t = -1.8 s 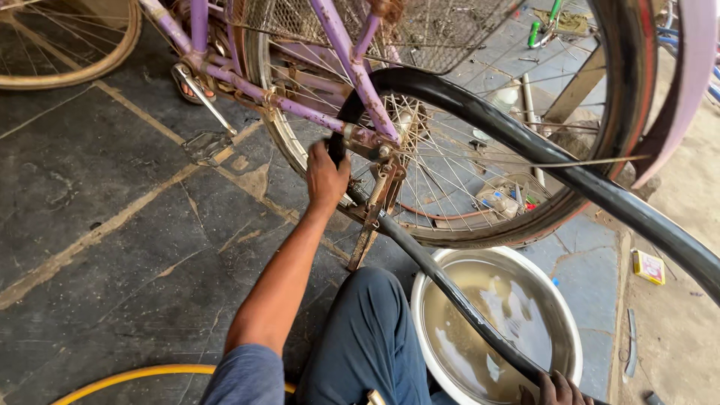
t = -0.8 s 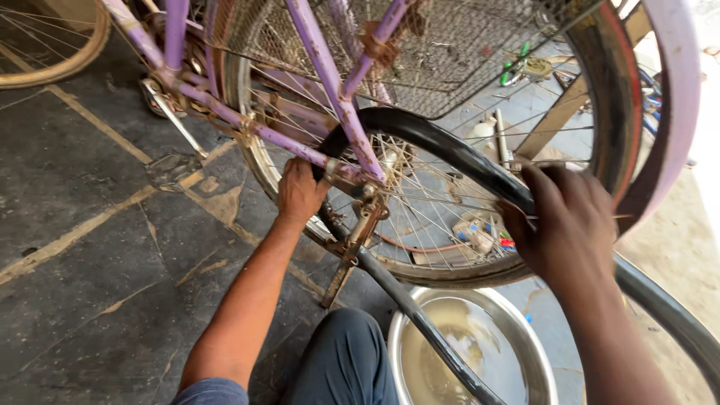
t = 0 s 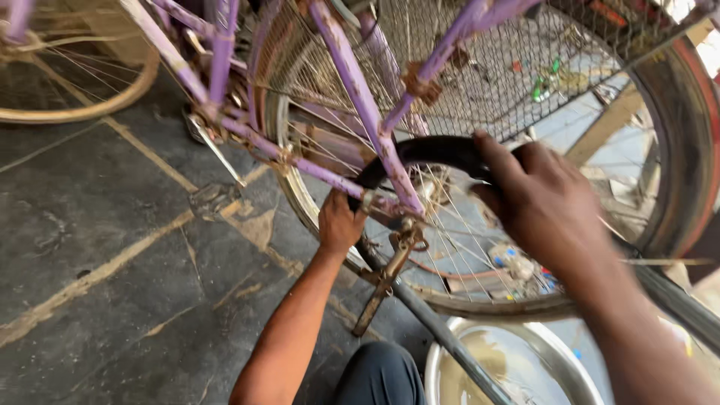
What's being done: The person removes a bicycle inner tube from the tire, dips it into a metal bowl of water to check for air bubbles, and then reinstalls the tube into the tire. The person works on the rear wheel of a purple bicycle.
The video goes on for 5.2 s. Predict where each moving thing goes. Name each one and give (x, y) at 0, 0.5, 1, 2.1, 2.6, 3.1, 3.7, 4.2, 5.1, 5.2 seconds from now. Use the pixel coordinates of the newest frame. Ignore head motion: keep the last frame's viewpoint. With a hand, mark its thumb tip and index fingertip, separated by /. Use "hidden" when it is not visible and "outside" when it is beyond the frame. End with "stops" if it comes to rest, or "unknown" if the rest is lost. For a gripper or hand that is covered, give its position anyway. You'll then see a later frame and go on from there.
black bicycle inner tube: (456, 152) (452, 164) (423, 159) (409, 159) (470, 369) (489, 382) (492, 396) outside outside outside
left hand: (371, 199)/(349, 185) (362, 208)/(342, 200) (356, 208)/(338, 200) (348, 213)/(336, 205) (357, 209)/(341, 198) (357, 214)/(332, 196) (439, 352)/(437, 329) (461, 385)/(460, 371) (448, 365)/(443, 358) (447, 364)/(443, 356)
right hand: (477, 186)/(483, 134) (494, 211)/(482, 153) (461, 217)/(463, 165) (453, 198)/(449, 154) unknown

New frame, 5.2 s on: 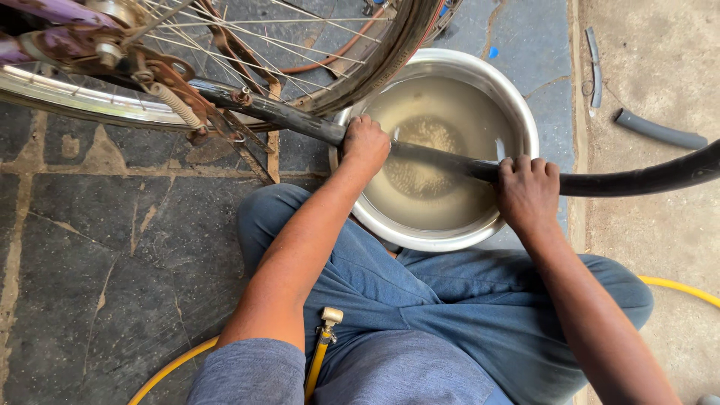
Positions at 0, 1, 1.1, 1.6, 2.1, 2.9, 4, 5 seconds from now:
black bicycle inner tube: (450, 162) (414, 148) (413, 144) (400, 143) outside outside outside (432, 149)
bicycle wheel with red-striped tire: (214, 39) (214, 39) (214, 39) (214, 39) (214, 39) outside outside (245, 55)
left hand: (378, 143)/(374, 138) (261, 140)/(262, 134) (205, 115)/(205, 117) (195, 55)/(171, 55) (140, 40)/(98, 32) (146, 42)/(105, 40) (152, 51)/(115, 51) (240, 112)/(222, 104)
right hand: (503, 178)/(510, 163) (501, 175)/(513, 156) (495, 178)/(506, 156) (492, 167)/(501, 147) (456, 161)/(468, 142) outside outside (479, 179)/(494, 161)

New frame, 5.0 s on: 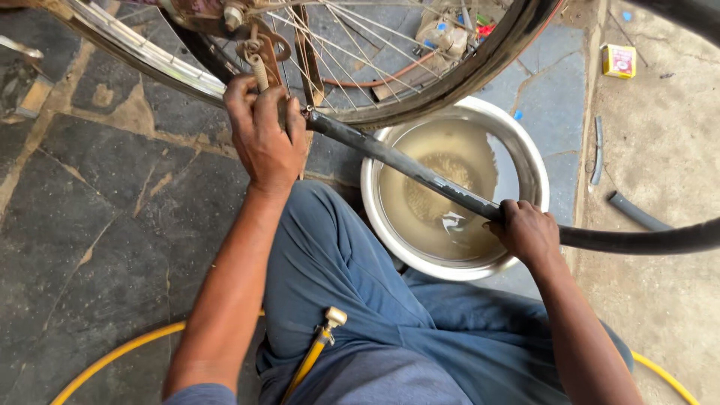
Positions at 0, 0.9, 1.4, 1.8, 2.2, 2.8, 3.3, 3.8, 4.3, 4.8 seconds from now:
black bicycle inner tube: (450, 189) (459, 214) (453, 211) (451, 206) (452, 200) (450, 189) (441, 185) (434, 179) (431, 177) (441, 183)
left hand: (303, 108)/(289, 96) (397, 189)/(388, 174) (385, 180)/(380, 171) (387, 178)/(383, 166) (397, 166)/(393, 159) (351, 112)/(340, 107) (348, 103)/(343, 95) (348, 96)/(336, 90) (349, 98)/(339, 92) (341, 100)/(339, 95)
right hand: (489, 227)/(505, 214) (507, 252)/(519, 226) (502, 236)/(500, 214) (497, 231)/(500, 211) (500, 225)/(504, 209) (507, 227)/(524, 203) stops

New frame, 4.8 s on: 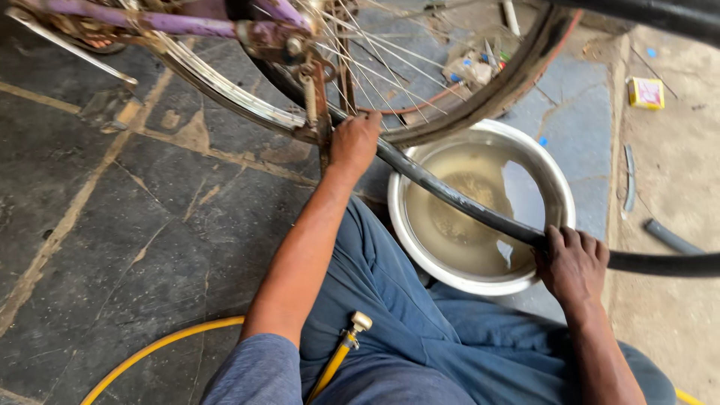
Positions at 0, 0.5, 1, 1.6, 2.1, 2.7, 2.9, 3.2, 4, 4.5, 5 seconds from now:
black bicycle inner tube: (467, 205) (471, 206) (455, 201) (439, 185) (469, 192) (527, 229) (537, 233) (500, 224) (479, 222) (526, 236) (542, 251)
left hand: (374, 126)/(372, 122) (381, 105)/(379, 103) (263, 104)/(265, 111) (235, 100)/(220, 113) (257, 175)/(252, 172) (424, 179)/(421, 163) (430, 183)/(424, 173) (415, 184)/(415, 186) (429, 181)/(416, 179) (419, 182)/(415, 184) (425, 174)/(414, 169)
right hand: (536, 253)/(551, 228) (533, 250)/(548, 227) (530, 250)/(542, 223) (505, 215)/(509, 207) (613, 226)/(610, 228) (688, 271)/(689, 268) (548, 281)/(557, 256) (507, 260)/(521, 231) (491, 260)/(504, 239) (437, 276)/(456, 256) (442, 273)/(456, 268)

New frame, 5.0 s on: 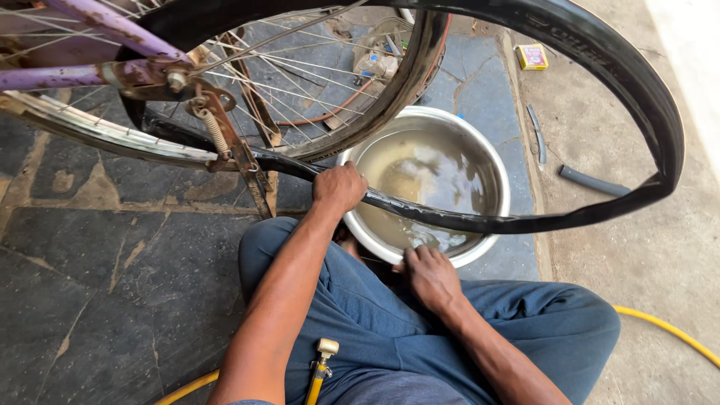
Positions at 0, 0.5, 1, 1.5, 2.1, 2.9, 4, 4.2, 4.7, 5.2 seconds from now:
black bicycle inner tube: (478, 224) (476, 215) (497, 203) (479, 259) (340, 219) stops
round metal bowl: (424, 187) (440, 168) (445, 160) stops
bicycle wheel with red-striped tire: (225, 68) (225, 68) (225, 68) (225, 68) (268, 68) (235, 85) (207, 84) (236, 80) (242, 70) (215, 46)
left hand: (359, 176)/(347, 173) (360, 175)/(344, 172) (360, 172)/(346, 170) (362, 181)/(353, 170) (368, 154)/(365, 151) (369, 181)/(356, 151) (423, 143)/(417, 147) (419, 137)/(413, 141) (403, 140)/(404, 146) (355, 154)/(350, 155)
right hand: (397, 268)/(410, 259) (450, 247)/(462, 228) (492, 221)/(501, 206) (553, 254)/(564, 250) (409, 195)/(416, 171) (512, 56)/(488, 43) (481, 139)/(459, 143) (421, 160)/(417, 163) (471, 59)/(522, 28) (377, 170)/(382, 169)

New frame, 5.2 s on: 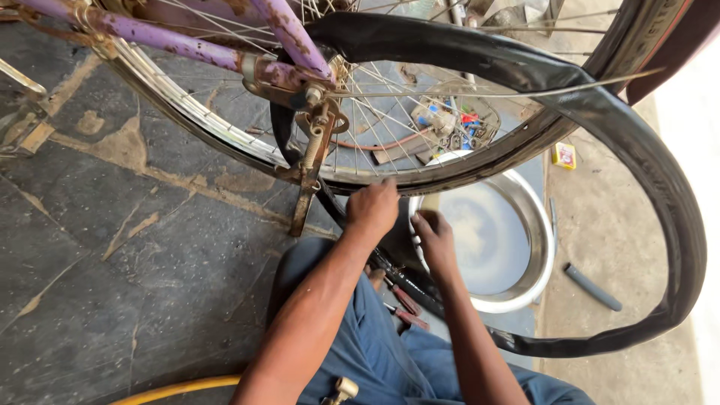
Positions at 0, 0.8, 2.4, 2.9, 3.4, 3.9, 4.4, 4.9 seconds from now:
black bicycle inner tube: (540, 347) (540, 347) (462, 349) (443, 281) (486, 289) (460, 256) (457, 290) (499, 314)
bicycle wheel with red-striped tire: (360, 73) (384, 18) stops
left hand: (396, 193)/(390, 191) (365, 228)/(367, 225) (278, 46)/(272, 26) (276, 23)/(278, 1) outside outside (239, 60)/(237, 42) (247, 55)/(242, 48)
right hand: (415, 217)/(417, 216) (399, 333)/(400, 316) (447, 305)/(467, 305) unknown

